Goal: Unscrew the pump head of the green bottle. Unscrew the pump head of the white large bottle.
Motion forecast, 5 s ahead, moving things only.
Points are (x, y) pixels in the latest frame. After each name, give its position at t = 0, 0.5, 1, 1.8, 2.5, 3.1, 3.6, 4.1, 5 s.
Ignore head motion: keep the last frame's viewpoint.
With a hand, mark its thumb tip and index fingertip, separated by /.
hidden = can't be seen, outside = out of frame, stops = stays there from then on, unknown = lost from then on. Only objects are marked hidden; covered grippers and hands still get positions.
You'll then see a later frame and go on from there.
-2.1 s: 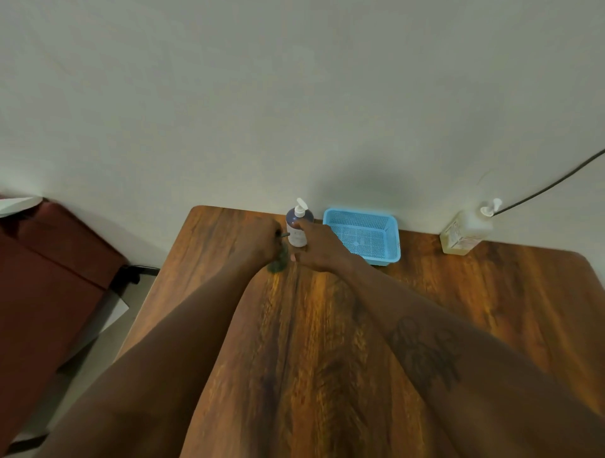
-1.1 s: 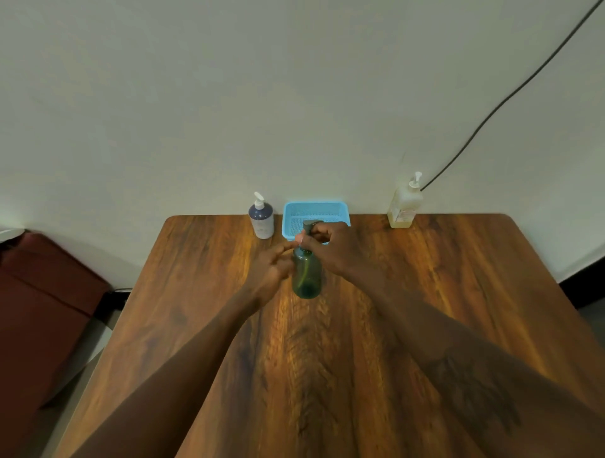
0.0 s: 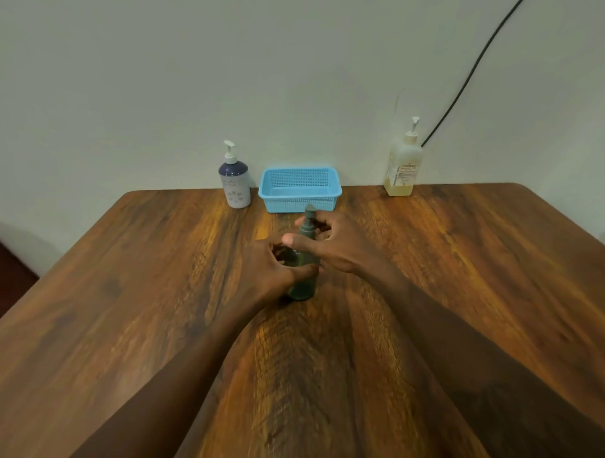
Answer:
green bottle: (302, 274) (273, 369) (247, 429) (228, 419) outside (346, 438) stops
dark green pump head with yellow tube: (309, 223) (297, 238) (294, 247) (332, 216) (313, 297) (318, 301) stops
large white rectangular bottle: (403, 170) (403, 170) (403, 170) (403, 170) (403, 170) (403, 170) (403, 170) (402, 174) (380, 238)
white pump head with long tube: (411, 135) (411, 135) (411, 135) (411, 135) (411, 135) (411, 135) (411, 135) (410, 138) (389, 179)
left hand: (318, 268)/(305, 236) (307, 287)/(294, 242) (289, 303)/(287, 264) (280, 296)/(252, 255) (291, 296)/(260, 240) (346, 214)/(325, 173) (392, 178)/(382, 152) (400, 170)/(397, 162) (397, 247)/(379, 204)
right hand: (288, 237)/(299, 224) (293, 262)/(286, 201) (283, 275)/(269, 237) (322, 232)/(333, 214) (307, 300)/(316, 295) (346, 223)/(355, 217) (401, 173)/(425, 159) (399, 173)/(417, 148) (388, 224)/(390, 189)

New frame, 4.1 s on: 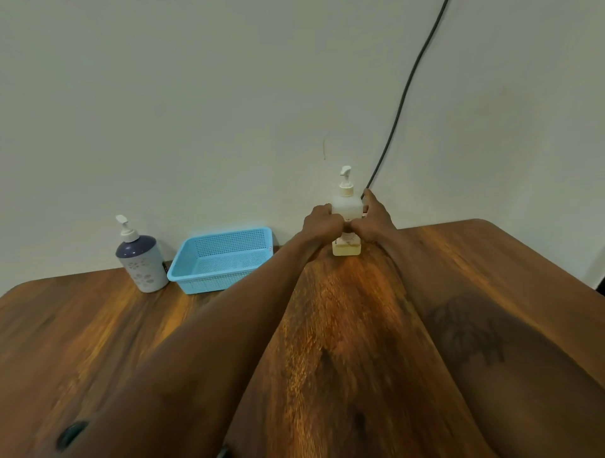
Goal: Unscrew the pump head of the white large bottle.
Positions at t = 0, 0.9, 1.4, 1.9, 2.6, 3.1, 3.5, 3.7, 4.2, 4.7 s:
large white rectangular bottle: (347, 226) (277, 376) outside (252, 435) (262, 413) (278, 418) (289, 417) (285, 403) (273, 390) (286, 398)
white pump head with long tube: (346, 186) (254, 301) (180, 399) (175, 422) (213, 391) (242, 399) (262, 406) (237, 425) hidden (354, 437)
left hand: (338, 225)/(336, 215) (287, 392)/(270, 307) outside/(238, 367) outside/(244, 343) (269, 429)/(250, 336) (290, 435)/(271, 355) (298, 430)/(281, 355) (293, 426)/(277, 340) (277, 414)/(259, 336) (293, 428)/(267, 346)
right hand: (340, 228)/(358, 195) (266, 356)/(275, 289) (178, 367)/(219, 337) (182, 373)/(236, 335) (256, 363)/(245, 261) (257, 356)/(264, 250) (256, 349)/(291, 247) (273, 334)/(277, 226) (322, 221)/(391, 125) (334, 342)/(351, 334)

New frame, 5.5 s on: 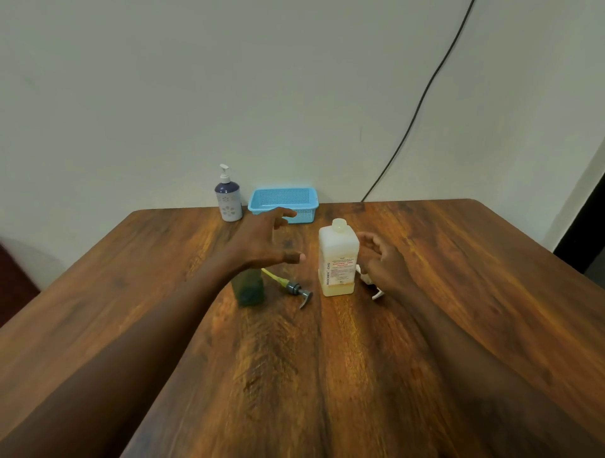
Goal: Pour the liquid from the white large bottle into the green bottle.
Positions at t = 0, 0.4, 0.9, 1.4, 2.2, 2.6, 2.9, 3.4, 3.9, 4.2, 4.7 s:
green bottle: (249, 285) (219, 283) (212, 254) (221, 246) (222, 251) (222, 251) (225, 254) (228, 254) (228, 256) (230, 257) (232, 260)
large white rectangular bottle: (337, 260) (337, 260) (322, 247) (316, 220) (316, 219) (317, 218) (318, 217) (320, 216) stops
left hand: (304, 254)/(291, 212) (259, 278)/(248, 237) (282, 263)/(265, 229) (287, 257)/(270, 215) (287, 262)/(271, 219) (285, 263)/(270, 219) (287, 266)/(271, 222) (289, 265)/(273, 222) (289, 266)/(274, 224) stops
right hand: (352, 262)/(355, 237) (327, 264)/(338, 230) (300, 255)/(318, 215) (301, 229)/(313, 196) (313, 232)/(310, 194) (315, 230)/(310, 192) (315, 229)/(311, 192) (318, 227)/(312, 192) stops

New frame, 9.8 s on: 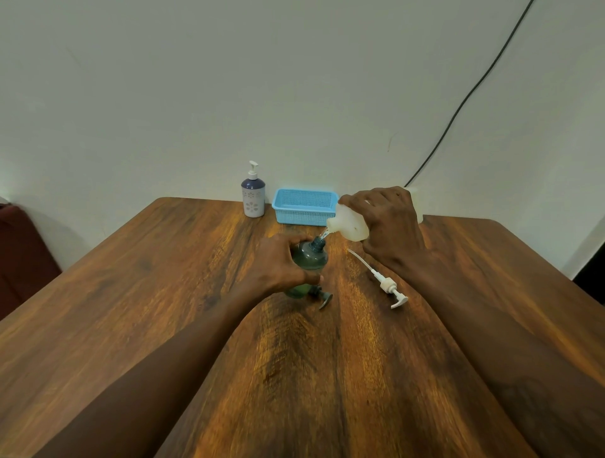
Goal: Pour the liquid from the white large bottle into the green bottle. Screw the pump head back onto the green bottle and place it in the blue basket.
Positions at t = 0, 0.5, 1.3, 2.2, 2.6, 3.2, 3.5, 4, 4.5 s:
green bottle: (307, 263) (310, 264) (310, 265) (298, 264) (293, 265) (269, 273) (263, 275) (257, 272) (264, 271)
dark green pump head with yellow tube: (315, 292) (315, 292) (315, 292) (315, 292) (315, 292) (313, 289) (301, 294) (285, 195) (282, 194)
large white rectangular bottle: (357, 222) (359, 222) (359, 223) (346, 252) stops
left hand: (323, 276)/(312, 236) (324, 277)/(315, 237) (325, 278)/(316, 236) (314, 273)/(298, 231) (308, 275)/(294, 235) (285, 282)/(273, 242) (279, 284)/(265, 245) (272, 278)/(257, 241) (281, 276)/(265, 239)
right hand: (360, 236)/(349, 198) (362, 238)/(350, 199) (361, 238)/(347, 199) (330, 254)/(352, 218) (331, 251)/(353, 213) (320, 287)/(306, 287) (309, 288)/(293, 290) (283, 203)/(282, 185) (281, 204)/(277, 186)

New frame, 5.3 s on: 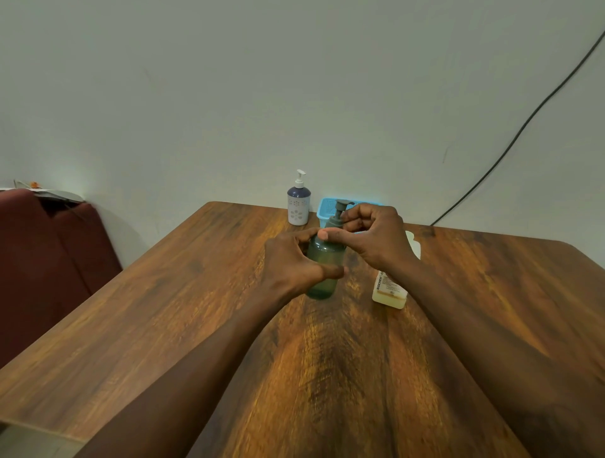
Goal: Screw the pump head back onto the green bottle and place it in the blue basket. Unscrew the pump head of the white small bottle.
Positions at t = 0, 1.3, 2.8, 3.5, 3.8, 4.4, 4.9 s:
green bottle: (324, 265) (332, 250) (337, 192) (339, 204) (339, 208) stops
dark green pump head with yellow tube: (337, 219) (347, 204) (344, 160) (342, 180) (343, 185) (342, 185) hidden
small white pump bottle with purple top: (299, 205) (299, 205) (299, 205) (299, 205) (299, 205) (302, 197) (327, 208)
left hand: (346, 267)/(328, 226) (354, 250)/(332, 217) (357, 191)/(339, 178) (349, 209)/(340, 196) (327, 207)/(318, 194) (313, 200)/(293, 185) (346, 217)/(326, 192)
right hand: (324, 231)/(340, 222) (319, 212)/(341, 176) (329, 158)/(353, 170) (336, 185)/(344, 188) (336, 190)/(343, 191) (335, 179)/(343, 166) (317, 187)/(342, 192)

